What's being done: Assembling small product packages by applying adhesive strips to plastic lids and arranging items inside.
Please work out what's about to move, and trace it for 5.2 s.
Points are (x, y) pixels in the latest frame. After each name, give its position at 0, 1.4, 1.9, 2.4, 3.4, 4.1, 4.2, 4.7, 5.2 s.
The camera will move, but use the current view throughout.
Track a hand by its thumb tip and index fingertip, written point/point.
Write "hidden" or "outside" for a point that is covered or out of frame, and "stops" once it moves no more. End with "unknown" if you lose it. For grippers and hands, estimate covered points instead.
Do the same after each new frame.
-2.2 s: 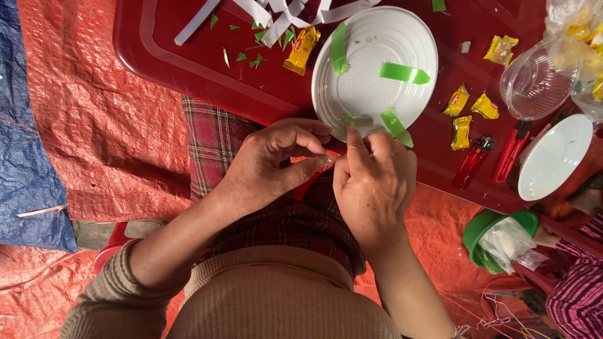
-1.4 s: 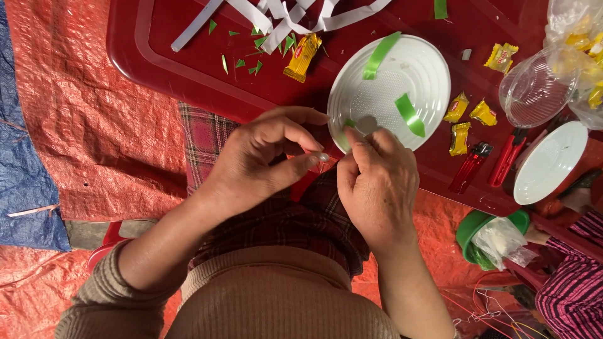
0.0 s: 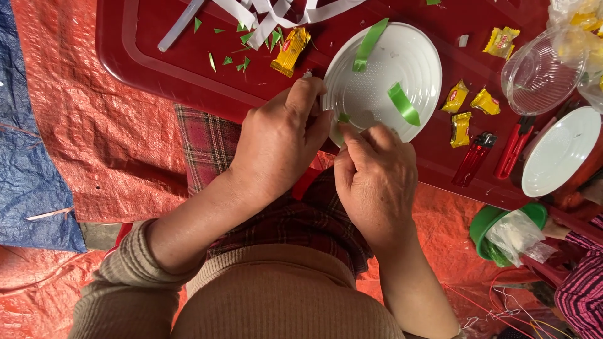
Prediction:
white ribbed plastic plate: (382, 85) (379, 85) (380, 89) (381, 89) (380, 95) (378, 98) stops
green ribbon strip: (404, 104) (404, 104) (404, 104) (404, 104) (423, 101) (410, 105) (408, 103) (399, 104) (439, 94)
green ribbon strip: (343, 120) (349, 139) (351, 143) (348, 146) stops
left hand: (319, 114)/(315, 88) (333, 148)/(334, 126) (333, 149)/(334, 129) (332, 148)/(334, 129) (336, 151)/(339, 133) (336, 151)/(338, 133) (336, 151)/(339, 133) (331, 154)/(337, 134) (331, 154)/(336, 133)
right hand: (354, 149)/(341, 125) (346, 154)/(352, 134) (353, 167)/(368, 129) (367, 153)/(358, 123) (419, 117)/(438, 90) (416, 112)/(425, 109) (419, 110)/(421, 112) (399, 107)/(404, 99) (449, 101)/(453, 96)

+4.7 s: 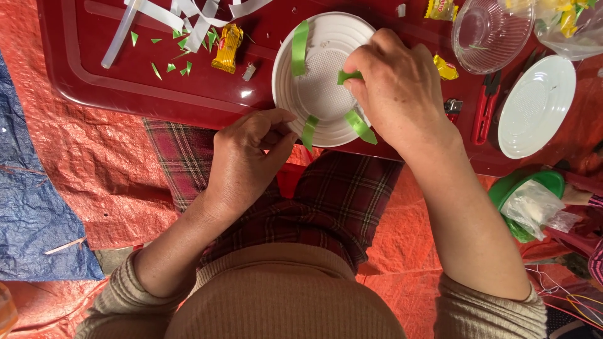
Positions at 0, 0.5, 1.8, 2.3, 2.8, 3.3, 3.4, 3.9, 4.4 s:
white ribbed plastic plate: (330, 79) (331, 81) (328, 85) (333, 86) (343, 76) (343, 76) (343, 76) (343, 76) (343, 71)
green ribbon strip: (350, 76) (381, 57) (362, 69) (373, 67) (401, 55) stops
green ribbon strip: (300, 48) (300, 48) (300, 48) (300, 48) (300, 48) (311, 46) (311, 47) (314, 50) (303, 59)
left hand: (290, 138)/(290, 117) (290, 138)/(289, 116) (287, 138)/(289, 118) (290, 140)/(292, 119) (284, 105)/(293, 75) (315, 9)/(319, 11) (315, 12)/(317, 16) (298, 41)/(322, 28) (283, 61)/(293, 42)
right hand: (353, 80)/(354, 71) (393, 61)/(393, 54) (380, 32)/(379, 42) (381, 39)/(383, 38) (412, 101)/(418, 88) (396, 143)/(403, 128) (395, 141)/(403, 123) (396, 128)/(407, 116) (318, 110)/(322, 79)

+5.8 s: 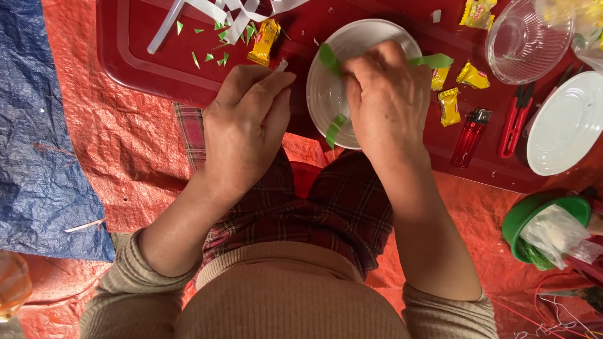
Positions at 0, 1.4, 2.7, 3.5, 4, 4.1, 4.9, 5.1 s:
white ribbed plastic plate: (358, 83) (378, 78) stops
green ribbon strip: (330, 60) (347, 46) stops
clear plastic dome lid: (529, 41) (529, 41) (563, 66) (556, 72) (565, 84) (580, 83) (539, 43) (538, 38)
clear plastic bowl with glue bits: hidden hidden hidden outside outside outside (422, 64) (402, 85)
left hand: (282, 89)/(287, 74) (296, 116)/(304, 97) (288, 122)/(296, 99) outside unknown
right hand: (353, 75)/(349, 70) (486, 120)/(490, 114) (598, 115)/(589, 101) outside outside outside (576, 69)/(590, 54) (576, 62)/(586, 51)

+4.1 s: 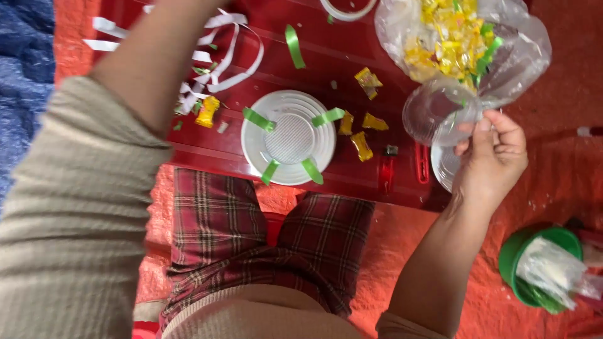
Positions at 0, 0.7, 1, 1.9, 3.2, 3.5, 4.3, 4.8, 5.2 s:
clear plastic dome lid: (441, 112) (403, 92) (399, 89) (398, 96) (394, 103) stops
clear plastic bowl with glue bits: (248, 50) (253, 128) (281, 140) (291, 136) (136, 176) (174, 210) (301, 216) (356, 99) (293, 55)
right hand: (486, 122)/(490, 114) (434, 103)/(438, 92) (428, 99)/(432, 91) (424, 101)/(428, 93) (379, 160)/(388, 147) (358, 193)/(363, 174) (336, 217)/(335, 198) (391, 112)/(398, 92) (332, 47)/(338, 27)

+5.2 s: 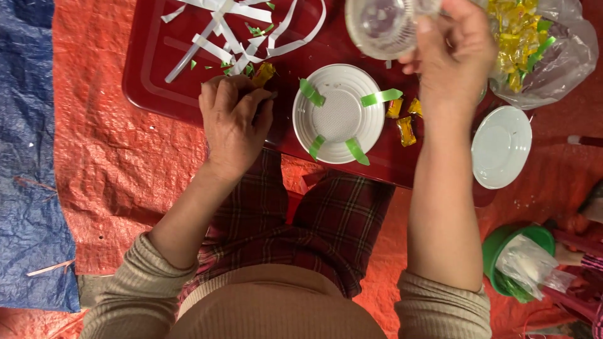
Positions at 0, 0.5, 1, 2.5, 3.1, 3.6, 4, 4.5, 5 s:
green ribbon strip: (382, 97) (382, 97) (382, 97) (382, 97) (380, 104) (387, 150) (228, 79) (228, 101) (261, 121)
clear plastic bowl with glue bits: (389, 19) (362, 17) (355, 25) (350, 45) stops
left hand: (268, 99)/(266, 91) (268, 101)/(267, 95) (269, 99)/(270, 94) (264, 89)/(268, 89) (279, 99)/(283, 91) (367, 159)/(391, 147) (234, 91)/(242, 77) (224, 112)/(217, 100) (245, 125)/(247, 119)
right hand: (424, 21)/outside (395, 9)/outside (384, 23)/(394, 7) (400, 118)/(409, 102) (400, 105)/(411, 81) (400, 153)/(420, 128) (447, 120)/(460, 105) (391, 65)/(394, 48) (409, 83)/(411, 65)

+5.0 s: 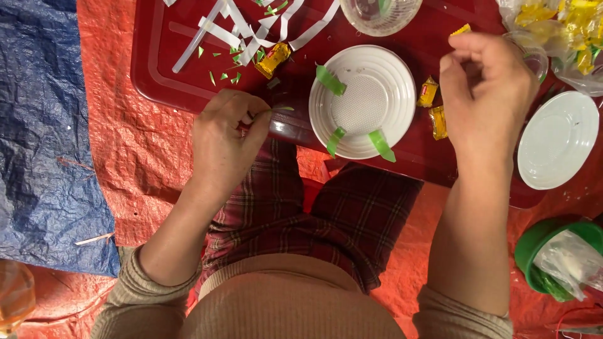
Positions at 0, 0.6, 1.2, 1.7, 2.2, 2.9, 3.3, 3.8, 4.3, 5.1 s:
green ribbon strip: (281, 109) (286, 82) (275, 75) stops
red lighter: (478, 148) (478, 148) (478, 148) (478, 148) (481, 144) (412, 214) (388, 230) (384, 228) (385, 230) (392, 223)
small glue stick piece: hidden (421, 169) (376, 196) (361, 187) (355, 153) (374, 194) (382, 223) (381, 222) (381, 224) (387, 215)
left hand: (262, 116)/(264, 110) (282, 102)/(278, 89) (357, 203)/(371, 181) (351, 189)/(358, 182) (343, 157)/(349, 146) (360, 199)/(370, 189) (367, 226)/(379, 219) (366, 227)/(374, 217) (369, 225)/(377, 219) (378, 213)/(384, 210)
right hand: (450, 63)/(454, 40) (426, 170)/(440, 155) (384, 207)/(407, 199) (420, 184)/(428, 175) (465, 145)/(490, 135) (398, 217)/(388, 201) (389, 214)/(371, 229) (387, 210)/(364, 222) (385, 214)/(360, 232) (392, 206)/(362, 222)

